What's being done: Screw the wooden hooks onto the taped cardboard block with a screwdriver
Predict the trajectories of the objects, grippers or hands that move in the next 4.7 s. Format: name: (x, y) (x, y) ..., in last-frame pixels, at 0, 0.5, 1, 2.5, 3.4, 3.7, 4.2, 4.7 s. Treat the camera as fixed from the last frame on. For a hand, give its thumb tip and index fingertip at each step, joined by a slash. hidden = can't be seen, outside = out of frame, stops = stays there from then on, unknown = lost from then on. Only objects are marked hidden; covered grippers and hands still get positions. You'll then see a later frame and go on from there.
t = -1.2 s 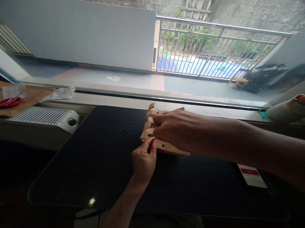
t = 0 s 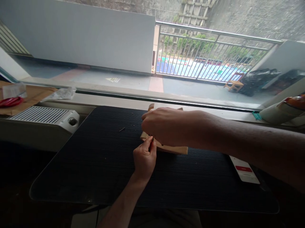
black-handled screwdriver: (157, 131) (159, 130) (158, 127) (159, 129) (186, 142) (185, 139) (179, 135) (168, 135)
wooden hook: (163, 146) (163, 144) (163, 145) (164, 145) (165, 141) stops
right hand: (157, 132)/(161, 138) (164, 134)/(165, 132) (162, 129)/(163, 131) (166, 131)/(169, 134) (187, 145)/(184, 140) (187, 142)/(182, 137) (185, 137)/(179, 136) (174, 135)/(177, 141)

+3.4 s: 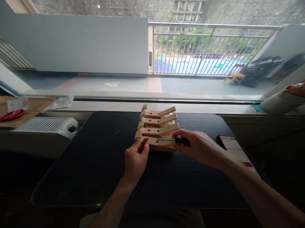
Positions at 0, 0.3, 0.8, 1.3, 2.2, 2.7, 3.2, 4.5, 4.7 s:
black-handled screwdriver: (176, 141) (175, 138) (166, 134) (155, 135) (149, 135) (145, 135) (144, 134) (148, 129) (147, 129)
wooden hook: (157, 141) (157, 141) (156, 141) (155, 142) (138, 138) (155, 143) stops
left hand: (148, 144)/(148, 138) (148, 144)/(149, 139) (148, 144)/(148, 140) (148, 144)/(149, 139) (149, 145)/(149, 145) (142, 147)/(132, 137) (145, 142)/(141, 132) (151, 155)/(151, 139) (151, 156)/(150, 139)
right hand: (177, 144)/(174, 139) (177, 140)/(173, 136) (172, 136)/(167, 135) (160, 135)/(165, 141) (142, 135)/(145, 140) (151, 133)/(150, 136) (148, 132)/(149, 134) (148, 128)/(152, 131) (147, 127)/(150, 131)

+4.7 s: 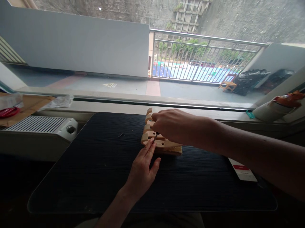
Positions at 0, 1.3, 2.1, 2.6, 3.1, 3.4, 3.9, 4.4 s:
black-handled screwdriver: (158, 132) (158, 131) (157, 132) (155, 132) (156, 133) (163, 126) (189, 142) (185, 144)
left hand: (158, 159)/(157, 142) (157, 154)/(157, 141) (158, 155)/(157, 141) (158, 155)/(156, 141) (158, 155)/(157, 141) (158, 155)/(157, 140) (150, 156)/(148, 147) (149, 142)/(144, 137)
right hand: (158, 131)/(160, 134) (162, 133)/(159, 135) (163, 130)/(161, 133) (163, 128)/(163, 132) (163, 132)/(162, 134) (163, 129)/(169, 129) (192, 145)/(188, 142) (187, 149)/(184, 143)

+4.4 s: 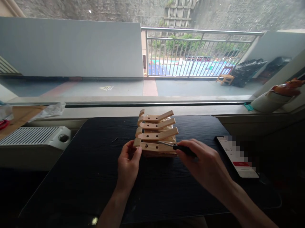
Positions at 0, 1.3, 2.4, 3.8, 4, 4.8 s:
black-handled screwdriver: (177, 147) (158, 134) (145, 134) (144, 133) stops
wooden hook: (156, 148) (154, 145) (151, 147) (152, 148) (148, 150) (154, 150)
left hand: (141, 147)/(136, 141) (144, 148)/(141, 142) (143, 150)/(141, 143) (142, 152)/(140, 146) (137, 169)/(137, 158) (155, 161)/(149, 145)
right hand: (179, 152)/(176, 146) (155, 136)/(157, 135) (142, 137)/(145, 136) (141, 140)/(142, 139) (142, 141)/(141, 141) (149, 136)/(146, 137)

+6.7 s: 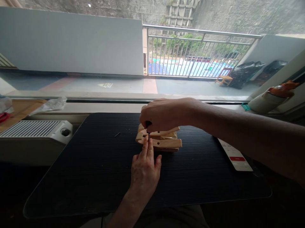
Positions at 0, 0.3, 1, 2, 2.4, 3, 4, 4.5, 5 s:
black-handled screwdriver: (148, 126) (147, 127) (169, 129) (157, 127) (166, 130) (165, 142) (163, 140) (158, 132) (147, 133)
left hand: (159, 155)/(152, 139) (158, 155)/(151, 139) (155, 149)/(155, 138) (152, 150)/(153, 138) (151, 152)/(154, 139) (152, 154)/(155, 141) (152, 153)/(154, 141) (151, 152)/(151, 138) (154, 155)/(151, 140)
right hand: (152, 129)/(154, 132) (153, 125)/(149, 126) (170, 129)/(172, 128) (157, 128)/(158, 131) (169, 132)/(169, 133) (171, 145)/(169, 147) (168, 142)/(170, 145) (162, 134)/(163, 137) (153, 133)/(153, 137)

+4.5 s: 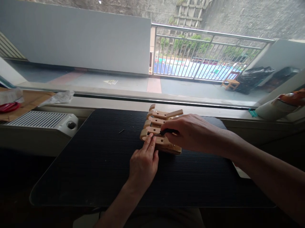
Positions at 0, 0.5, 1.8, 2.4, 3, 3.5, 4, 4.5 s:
black-handled screwdriver: (165, 132) (153, 131) (155, 128) stops
right hand: (169, 134)/(169, 137) (160, 132)/(160, 136) (156, 127)/(159, 130) (156, 125)/(160, 128) (153, 127)/(156, 127) (160, 127)/(157, 128) (156, 127)/(156, 129) (159, 128)/(154, 127)

